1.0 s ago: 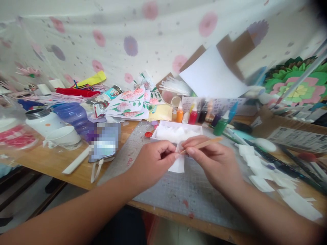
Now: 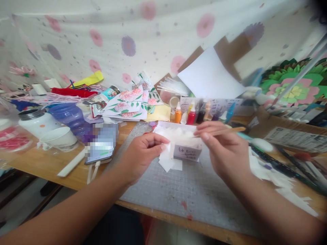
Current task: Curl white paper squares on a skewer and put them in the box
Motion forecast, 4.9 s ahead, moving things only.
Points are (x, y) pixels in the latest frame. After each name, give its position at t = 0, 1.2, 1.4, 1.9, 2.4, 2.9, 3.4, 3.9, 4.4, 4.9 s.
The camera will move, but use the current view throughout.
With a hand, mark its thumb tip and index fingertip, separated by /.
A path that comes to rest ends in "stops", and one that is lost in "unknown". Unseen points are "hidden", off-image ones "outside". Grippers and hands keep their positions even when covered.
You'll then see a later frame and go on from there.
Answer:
wooden skewer: (221, 133) (206, 162) (205, 162) (206, 163) (207, 163) (209, 163) (208, 163) (209, 164) (210, 161) (207, 161)
white paper square: hidden (167, 159) (167, 159) (168, 160) (167, 161) (168, 161) (169, 162) (172, 165) (175, 158) (176, 155)
right hand: (202, 134)/(202, 136) (188, 161)/(183, 158) (189, 162)/(184, 158) (189, 162)/(183, 158) (189, 163)/(183, 159) (190, 164)/(185, 159) (190, 163)/(183, 160) (189, 164)/(183, 161) (190, 159)/(185, 158) (187, 159)/(182, 159)

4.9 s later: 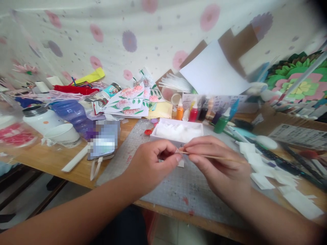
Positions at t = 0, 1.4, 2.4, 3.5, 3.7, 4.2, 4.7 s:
wooden skewer: (211, 157) (219, 147) (215, 155) (217, 157) (219, 157) (216, 152) (213, 142)
white paper square: (178, 151) (174, 154) (173, 156) (175, 157) (175, 157) (179, 149) (178, 139)
left hand: (182, 155)/(178, 162) (185, 150)/(180, 160) (183, 151)/(181, 159) (185, 153)/(182, 163) (186, 155)/(179, 165) (183, 153)/(172, 160) (176, 142)/(172, 149)
right hand: (189, 155)/(185, 154) (200, 151)/(201, 146) (194, 156)/(191, 155) (195, 155)/(190, 154) (195, 153)/(189, 153) (192, 151)/(189, 149) (194, 141)/(191, 141)

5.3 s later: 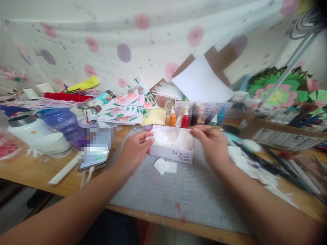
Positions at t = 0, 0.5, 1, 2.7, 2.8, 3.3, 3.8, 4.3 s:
wooden skewer: (206, 129) (203, 138) (201, 151) hidden hidden (196, 158) stops
white paper square: (150, 139) (174, 144) (163, 156) (163, 162) (162, 161) (163, 160) (165, 160) (168, 160)
left hand: (155, 138)/(154, 137) (170, 151)/(167, 139) (168, 148)/(163, 161) (167, 157)/(167, 162) (168, 157)/(167, 162) (170, 154)/(167, 162) (171, 155)/(169, 163) (170, 153)/(167, 157)
right hand: (193, 128)/(192, 130) (189, 139)/(189, 140) (187, 155)/(186, 152) unknown

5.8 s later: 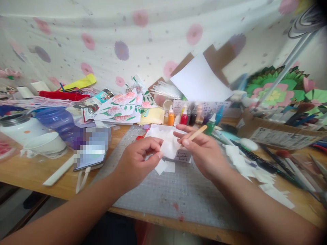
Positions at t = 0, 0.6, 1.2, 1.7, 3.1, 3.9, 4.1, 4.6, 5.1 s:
wooden skewer: (194, 135) (201, 126) (208, 127) (201, 136) (192, 147) (190, 153) (192, 156) (200, 137) (200, 130)
white paper square: (169, 147) (160, 140) hidden hidden hidden hidden hidden hidden hidden
white paper square: (160, 167) (160, 167) (160, 167) (160, 168) (156, 158) (160, 161) (160, 159) (157, 155) (150, 165)
left hand: (161, 153)/(160, 159) (156, 140)/(153, 144) (160, 158)/(159, 161) (158, 167)/(157, 172) (161, 152)/(157, 159) (167, 158)/(165, 165) (169, 155)/(168, 164) (161, 151)/(154, 160) (157, 154)/(146, 164)
right hand: (182, 140)/(181, 141) (188, 128)/(189, 132) (197, 126)/(196, 124) (189, 136)/(187, 138) (180, 150)/(177, 153) (174, 156)/(168, 159) (173, 158)/(169, 160) (186, 137)/(184, 141) (187, 130)/(188, 133)

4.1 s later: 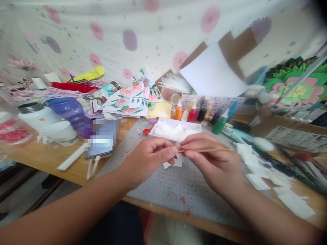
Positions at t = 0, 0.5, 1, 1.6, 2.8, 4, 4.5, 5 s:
wooden skewer: (205, 150) (213, 131) (213, 125) (212, 141) (205, 154) (209, 158) (211, 159) (212, 161)
white paper square: (177, 150) (170, 146) (164, 157) (172, 154) (170, 158) (171, 157) (171, 162) (170, 162)
left hand: (179, 148)/(177, 158) (169, 144)/(163, 153) (166, 147)/(155, 156) (175, 155)/(164, 153) (179, 157)/(171, 149) (177, 152)/(172, 154) (178, 156)/(174, 158) (178, 154)/(173, 158)
right hand: (184, 152)/(180, 154) (197, 131)/(195, 135) (198, 124)/(198, 127) (199, 145)/(197, 145) (188, 159)/(184, 158) (188, 159)/(184, 158) (192, 160)/(184, 157) (189, 162)/(181, 162)

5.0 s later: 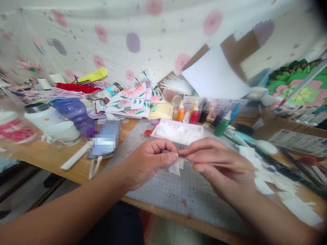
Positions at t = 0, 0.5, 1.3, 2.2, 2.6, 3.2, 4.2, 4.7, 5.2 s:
wooden skewer: (216, 164) (215, 165) (215, 165) (213, 163) (214, 159) (211, 167) (211, 171) (209, 183) (212, 178)
white paper square: (173, 164) (173, 165) (173, 164) (177, 154) (175, 154) (180, 152) (179, 155) (178, 156) (181, 160)
left hand: (181, 156)/(176, 160) (181, 157)/(176, 161) (181, 158)/(176, 160) (173, 153)/(171, 160) (176, 159)/(171, 169) (176, 157)/(175, 164) (180, 156)/(177, 163) (173, 157)/(176, 164) (178, 158)/(177, 162)
right hand: (192, 164)/(184, 164) (193, 164)/(185, 164) (192, 164)/(186, 164) (191, 161)/(186, 159) (192, 157)/(187, 156) (189, 162)/(182, 161) (190, 164)/(180, 163) (188, 170)/(178, 169) (191, 166)/(182, 165)

